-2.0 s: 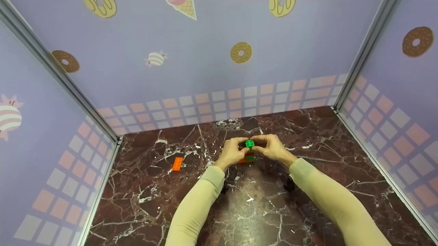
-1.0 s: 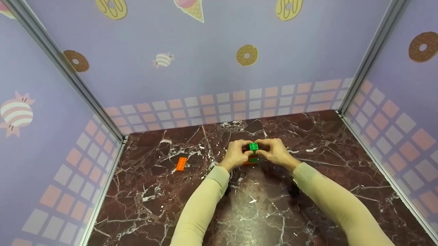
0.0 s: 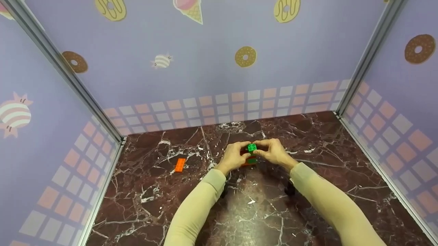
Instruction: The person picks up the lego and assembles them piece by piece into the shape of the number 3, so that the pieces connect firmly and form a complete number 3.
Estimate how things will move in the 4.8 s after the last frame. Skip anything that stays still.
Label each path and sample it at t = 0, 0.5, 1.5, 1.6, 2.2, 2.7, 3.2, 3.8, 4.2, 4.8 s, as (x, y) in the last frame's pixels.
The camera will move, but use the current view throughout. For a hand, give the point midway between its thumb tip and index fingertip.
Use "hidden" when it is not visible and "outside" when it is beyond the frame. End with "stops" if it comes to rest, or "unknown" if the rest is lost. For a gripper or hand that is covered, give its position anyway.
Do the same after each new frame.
left hand: (248, 145) (245, 146) (236, 150) (235, 150) (225, 152) (217, 153) (209, 155) (196, 156) (187, 158) (180, 161)

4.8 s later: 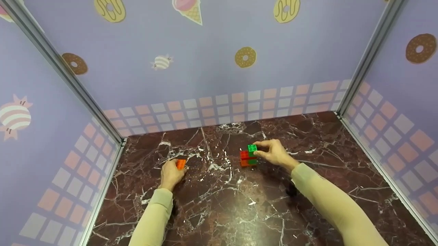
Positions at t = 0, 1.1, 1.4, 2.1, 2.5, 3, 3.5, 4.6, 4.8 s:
flat orange lego brick: (181, 165) (184, 163) (189, 161) (198, 159) (202, 158) (207, 157) (215, 156) (227, 152) (230, 151)
left hand: (180, 162) (183, 161) (187, 159) (197, 156) (201, 156) (206, 155) (213, 154) (225, 150) (228, 149)

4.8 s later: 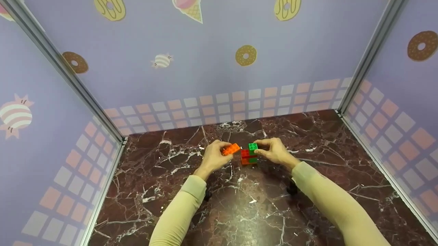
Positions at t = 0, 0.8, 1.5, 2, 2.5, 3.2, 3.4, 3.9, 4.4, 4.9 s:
flat orange lego brick: (231, 150) (240, 147) (248, 145) (249, 145) (248, 145) (249, 146) (249, 146) (249, 146) (248, 142) (247, 138)
left hand: (228, 148) (238, 145) (245, 142) (246, 143) (246, 143) (241, 144) (240, 148) (241, 151) (242, 149) (240, 145)

